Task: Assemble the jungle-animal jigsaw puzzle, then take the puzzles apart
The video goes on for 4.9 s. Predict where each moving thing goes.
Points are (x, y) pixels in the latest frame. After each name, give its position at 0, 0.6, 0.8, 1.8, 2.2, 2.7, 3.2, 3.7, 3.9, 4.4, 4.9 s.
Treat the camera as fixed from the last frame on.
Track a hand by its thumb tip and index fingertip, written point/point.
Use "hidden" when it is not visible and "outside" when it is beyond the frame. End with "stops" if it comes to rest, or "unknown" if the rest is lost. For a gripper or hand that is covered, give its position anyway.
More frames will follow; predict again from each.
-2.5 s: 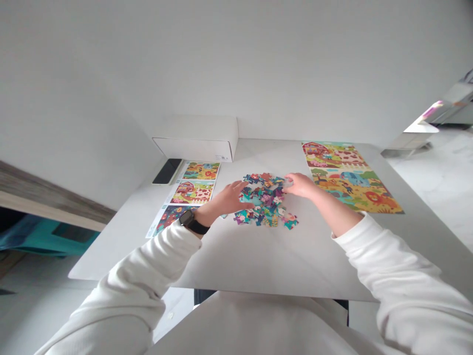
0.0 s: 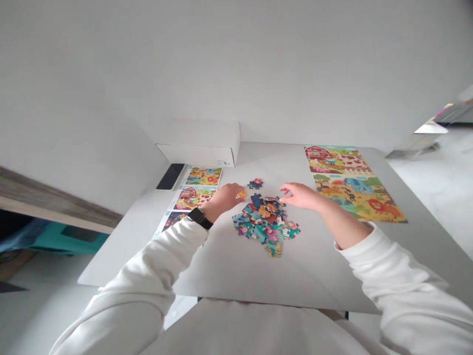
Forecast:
pile of teal and purple jigsaw pieces: (265, 219) (266, 222) (267, 222) (265, 220) (264, 208) (260, 184) (260, 162) (261, 163) (260, 160) (262, 155) (265, 156)
left hand: (243, 199)/(245, 191) (250, 210)/(252, 205) (246, 221)/(249, 210) (269, 257)/(264, 220) (267, 233)/(264, 207) (265, 202)/(262, 179) (264, 177)/(261, 160) (267, 179)/(263, 162) (265, 173)/(263, 158) (264, 163)/(261, 150) (328, 216)/(349, 205)
right hand: (280, 203)/(278, 195) (266, 215)/(263, 212) (268, 208)/(268, 209) (273, 249)/(270, 213) (269, 236)/(268, 206) (265, 207)/(265, 182) (265, 180)/(267, 160) (266, 179)/(267, 160) (266, 174)/(267, 158) (267, 167)/(269, 151) (270, 160)/(271, 152)

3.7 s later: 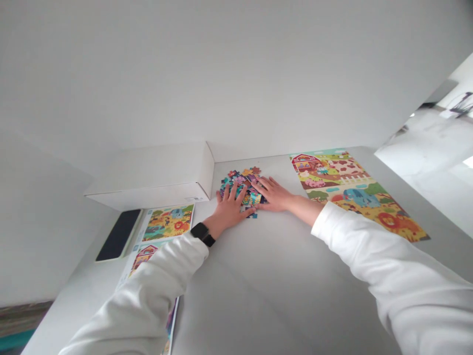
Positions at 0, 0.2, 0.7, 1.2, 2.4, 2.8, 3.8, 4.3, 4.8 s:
pile of teal and purple jigsaw pieces: (243, 189) (242, 185) (243, 179) (247, 181) stops
jungle-animal jigsaw puzzle: (364, 210) (364, 210) (364, 210) (364, 210) (364, 210) (353, 213) (266, 255) (271, 265) (273, 269)
left hand: (254, 208)/(246, 186) (251, 201)/(245, 181) (248, 189)/(242, 172) (353, 280)/(382, 262) (306, 192)/(301, 184) (355, 239)/(350, 213) (244, 304)/(250, 268) (247, 324)/(258, 286) (275, 267)/(274, 245)
right hand: (254, 208)/(251, 183) (253, 202)/(250, 180) (252, 192)/(251, 171) (254, 187)/(253, 175) outside (372, 223)/(363, 202) (310, 228)/(306, 224) (314, 241)/(312, 232) (311, 244)/(308, 228)

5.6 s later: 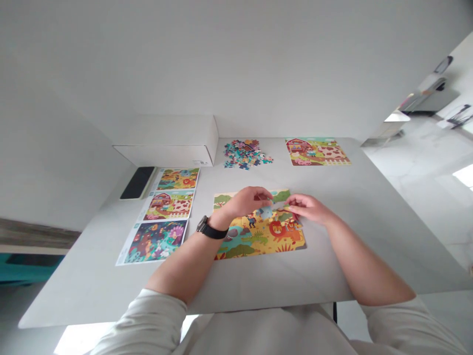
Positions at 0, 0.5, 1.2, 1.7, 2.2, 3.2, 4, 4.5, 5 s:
left hand: (271, 205)/(272, 202) (260, 202)/(260, 191) (252, 203)/(251, 193) (250, 197)/(254, 189) (251, 188)/(255, 186) (249, 185)/(246, 181) (235, 196)/(236, 187) (239, 189)/(237, 184) (221, 201)/(221, 193)
right hand: (287, 206)/(286, 204) (284, 204)/(280, 192) (274, 200)/(272, 192) (261, 199)/(258, 194) (263, 200)/(259, 197) (254, 202)/(255, 202) (262, 189)/(261, 186) (247, 190)/(250, 190) (251, 191)/(250, 183)

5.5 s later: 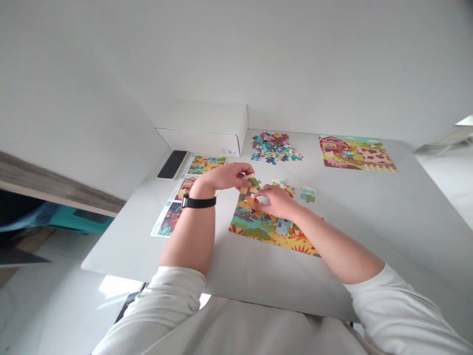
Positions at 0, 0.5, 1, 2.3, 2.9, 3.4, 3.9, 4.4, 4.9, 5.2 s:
left hand: (250, 185)/(250, 181) (248, 187)/(246, 179) (244, 229)/(238, 217) (241, 219)/(235, 210) (250, 222)/(254, 207) (260, 229)/(258, 221) (261, 225)/(256, 215) (246, 208)/(241, 200) (237, 203)/(237, 192) (255, 215)/(254, 213)
right hand: (253, 208)/(253, 200) (259, 205)/(257, 199) (261, 217)/(255, 208) (262, 237)/(262, 214) (271, 210)/(266, 203) (272, 241)/(268, 226) (289, 234)/(282, 218) (276, 226)/(274, 207) (266, 225)/(263, 219) (274, 193)/(273, 193)

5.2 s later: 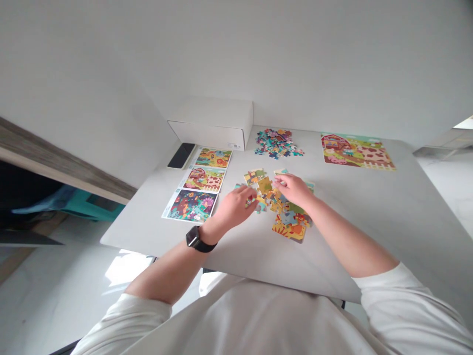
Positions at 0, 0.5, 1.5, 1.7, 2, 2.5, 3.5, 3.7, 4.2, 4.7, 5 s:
left hand: (257, 202)/(256, 201) (282, 235)/(288, 214) (242, 196)/(249, 188) (247, 191)/(252, 182) (279, 215)/(280, 209) (274, 232)/(279, 223) (259, 206)/(261, 189) (270, 216)/(275, 195) (265, 188)/(262, 175) (273, 204)/(274, 184) (266, 175)/(266, 161)
right hand: (275, 184)/(274, 184) (302, 242)/(302, 230) (281, 188)/(282, 183) (287, 205)/(286, 191) (311, 211)/(305, 200) (291, 232)/(288, 224) (312, 217)/(310, 197) (303, 215)/(299, 202) (298, 206)/(296, 190) (280, 185)/(275, 174) (293, 167)/(291, 157)

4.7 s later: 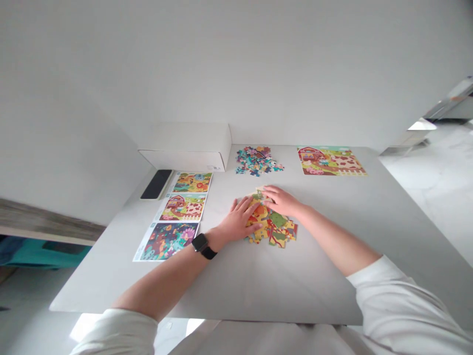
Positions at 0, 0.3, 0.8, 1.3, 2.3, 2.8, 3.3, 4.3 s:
jungle-animal jigsaw puzzle: (267, 219) (261, 219) (261, 219) (261, 219) (257, 209) (249, 204) (239, 193) (232, 192)
left hand: (260, 225)/(259, 203) (249, 195)/(248, 181) (260, 174)/(257, 157) (255, 168)/(256, 157) (257, 231)/(259, 198) (251, 232)/(255, 205) (233, 214)/(239, 186) (234, 187)/(236, 177)
right hand: (265, 203)/(259, 193) (275, 183)/(272, 174) (274, 170)/(274, 167) (279, 172)/(277, 169) (263, 223)/(261, 196) (254, 218)/(249, 190) (239, 204)/(237, 181) (236, 208)/(236, 183)

